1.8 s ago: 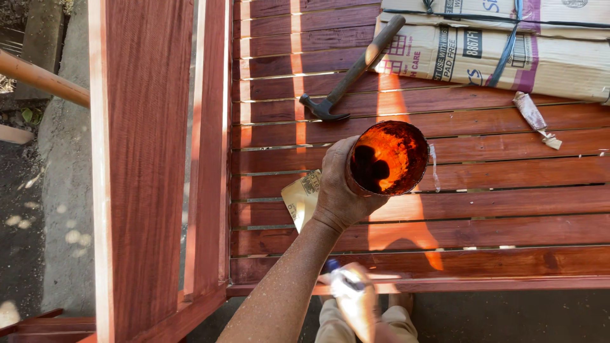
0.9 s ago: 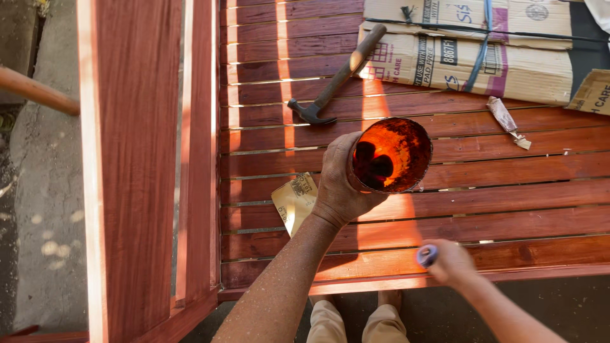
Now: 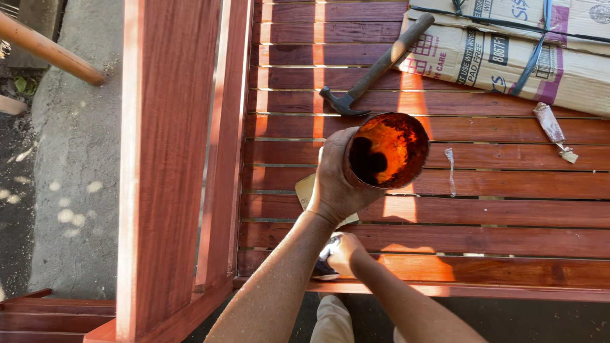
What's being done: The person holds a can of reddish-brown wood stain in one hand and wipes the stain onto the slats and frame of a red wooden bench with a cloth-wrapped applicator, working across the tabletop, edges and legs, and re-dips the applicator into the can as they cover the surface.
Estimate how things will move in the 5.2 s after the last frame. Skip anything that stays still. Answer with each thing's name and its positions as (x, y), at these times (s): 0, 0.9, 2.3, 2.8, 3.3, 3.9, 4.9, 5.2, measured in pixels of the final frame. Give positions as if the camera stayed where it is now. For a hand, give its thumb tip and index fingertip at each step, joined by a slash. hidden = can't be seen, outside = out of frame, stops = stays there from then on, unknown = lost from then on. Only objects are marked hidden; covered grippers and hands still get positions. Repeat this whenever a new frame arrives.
cut plastic container of wood stain: (386, 152) (543, 135) (437, 141) (450, 139) (575, 142) outside outside outside
cloth-wrapped brush: (328, 259) (487, 271) (346, 275) (379, 265) (463, 270) (599, 278) (462, 281) (491, 288)
left hand: (389, 179)/(362, 129) (538, 167)/(523, 112) (432, 174)/(413, 116) (444, 171)/(430, 117) (559, 176)/(560, 115) outside outside outside
right hand: (328, 255)/(321, 249) (488, 276)/(485, 266) (341, 283)/(340, 272) (379, 264)/(378, 258) (463, 267)/(464, 270) (600, 273)/(600, 265) (452, 286)/(451, 274) (485, 291)/(489, 281)

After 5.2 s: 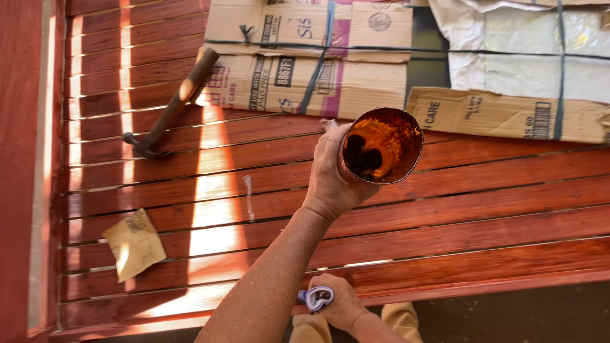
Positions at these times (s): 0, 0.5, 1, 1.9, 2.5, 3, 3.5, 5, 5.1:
cut plastic container of wood stain: (380, 147) (510, 134) (519, 138) (396, 155) (269, 176) (284, 178) (431, 163) outside (594, 171)
cloth-wrapped brush: (315, 298) (470, 274) (577, 260) (423, 278) (279, 300) (278, 295) (388, 279) outside (596, 256)
left hand: (385, 178)/(358, 126) (504, 167)/(485, 110) (513, 173)/(495, 112) (399, 185)/(370, 136) (286, 201)/(239, 162) (295, 202)/(255, 162) (429, 190)/(412, 138) (594, 207)/(598, 139) (579, 205)/(577, 137)
right hand: (311, 302)/(313, 292) (470, 283)/(470, 272) (572, 263)/(575, 251) (412, 288)/(421, 274) (273, 309)/(276, 301) (266, 303)/(268, 293) (388, 285)/(392, 274) outside (583, 251)/(599, 252)

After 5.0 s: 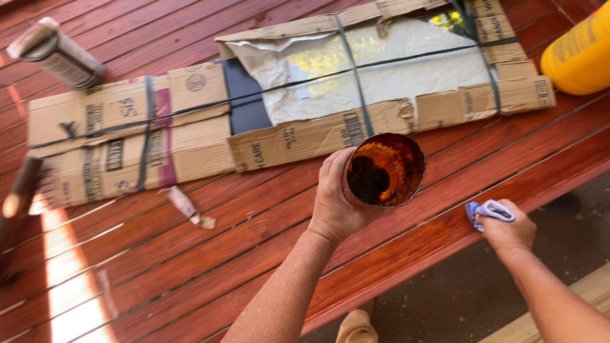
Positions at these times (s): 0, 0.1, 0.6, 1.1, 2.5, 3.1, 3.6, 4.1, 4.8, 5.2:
cut plastic container of wood stain: (384, 171) (367, 177) (281, 229) (181, 247) outside outside outside outside outside outside
cloth-wrapped brush: (486, 212) (463, 223) (321, 288) (272, 263) outside outside outside outside outside (145, 340)
left hand: (390, 203)/(359, 148) (373, 208)/(339, 154) (290, 259)/(244, 206) (204, 263)/(129, 233) outside outside outside outside outside outside
right hand: (477, 211)/(490, 207) (452, 222)/(464, 219) (313, 288)/(321, 279) (272, 285)/(271, 262) outside outside outside outside outside (141, 339)/(141, 333)

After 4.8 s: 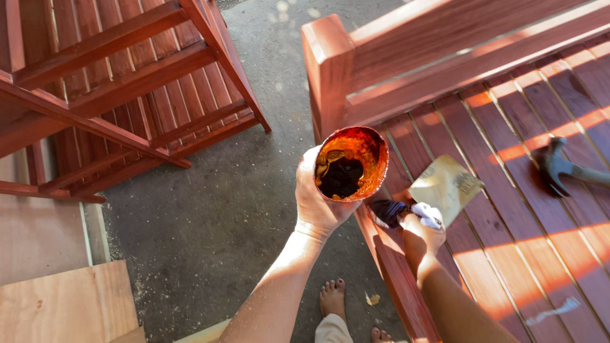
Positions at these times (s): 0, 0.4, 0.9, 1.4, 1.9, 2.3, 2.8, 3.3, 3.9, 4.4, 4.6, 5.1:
cut plastic container of wood stain: (351, 165) (386, 188) (383, 185) (325, 154) (291, 136) (291, 137) (296, 136) (308, 135) (314, 142) (304, 136) (310, 139) (304, 143)
cloth-wrapped brush: (404, 213) (435, 286) (432, 309) (409, 223) (378, 149) (390, 158) (384, 152) (379, 147) (385, 160) (393, 203) (411, 229) (384, 156)
left hand: (370, 187)/(335, 149) (405, 210)/(376, 178) (403, 210)/(359, 170) (290, 149)/(307, 140) (313, 153)/(269, 122) (314, 155)/(281, 126) (267, 127)/(287, 119) (272, 125)/(302, 116) (294, 142)/(301, 127) (318, 148)/(291, 124) (285, 136)/(302, 129) (326, 163)/(287, 127)
right hand: (404, 210)/(410, 207) (436, 282)/(442, 281) (428, 307)/(433, 292) (405, 223)/(408, 213) (378, 148)/(387, 142) (397, 158)/(398, 159) (385, 155)/(395, 148) (376, 150)/(382, 143) (385, 170)/(378, 161) (401, 212)/(386, 199) (416, 231)/(412, 226) (381, 152)/(387, 147)

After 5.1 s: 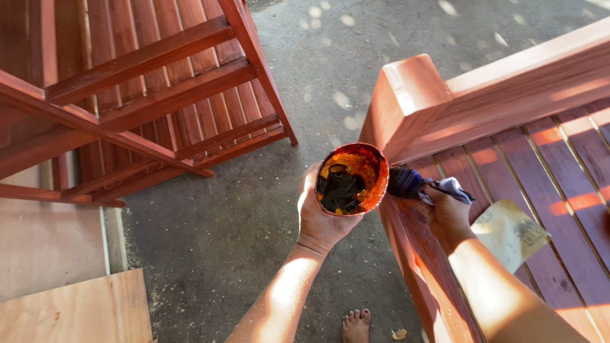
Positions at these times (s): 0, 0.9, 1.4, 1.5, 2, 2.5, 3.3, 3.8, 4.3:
cut plastic container of wood stain: (352, 180) (475, 222) outside outside outside outside outside (609, 164) (580, 136)
cloth-wrapped brush: (426, 187) (462, 317) outside outside outside outside (389, 264) (421, 251) (421, 209)
left hand: (375, 203)/(335, 162) (494, 262)/(464, 201) outside outside outside outside (599, 216)/outside (582, 206)/(599, 127) (572, 97)/(575, 123)
right hand: (423, 182)/(430, 177) (458, 313)/(462, 308) outside outside outside outside (377, 260)/(393, 262) (415, 257)/(428, 252) (415, 201)/(421, 208)

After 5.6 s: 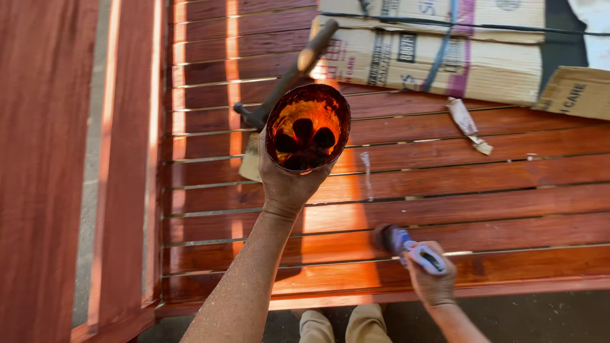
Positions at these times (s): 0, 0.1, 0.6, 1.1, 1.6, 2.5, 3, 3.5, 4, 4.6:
cut plastic container of wood stain: (308, 129) (332, 123) (367, 121) (259, 127) (180, 127) (188, 131) (172, 134) (174, 130) (176, 123) (179, 131)
cloth-wrapped brush: (408, 248) (443, 247) (572, 239) (356, 265) (226, 277) (196, 297) (282, 278) (230, 263) (213, 248) (280, 231)
left hand: (336, 154)/(287, 118) (358, 150)/(309, 112) (388, 153)/(342, 108) (288, 153)/(237, 114) (207, 158)/(157, 116) (215, 162)/(166, 124) (198, 164)/(151, 119) (165, 158)/(170, 122) (121, 134)/(175, 115) (170, 154)/(174, 122)
right hand: (407, 251)/(414, 249) (441, 250)/(449, 246) (563, 232)/(574, 239) (346, 267)/(351, 261) (217, 287)/(223, 274) (184, 302)/(190, 285) (279, 283)/(281, 278) (226, 270)/(226, 261) (198, 249)/(203, 241) (277, 235)/(278, 227)

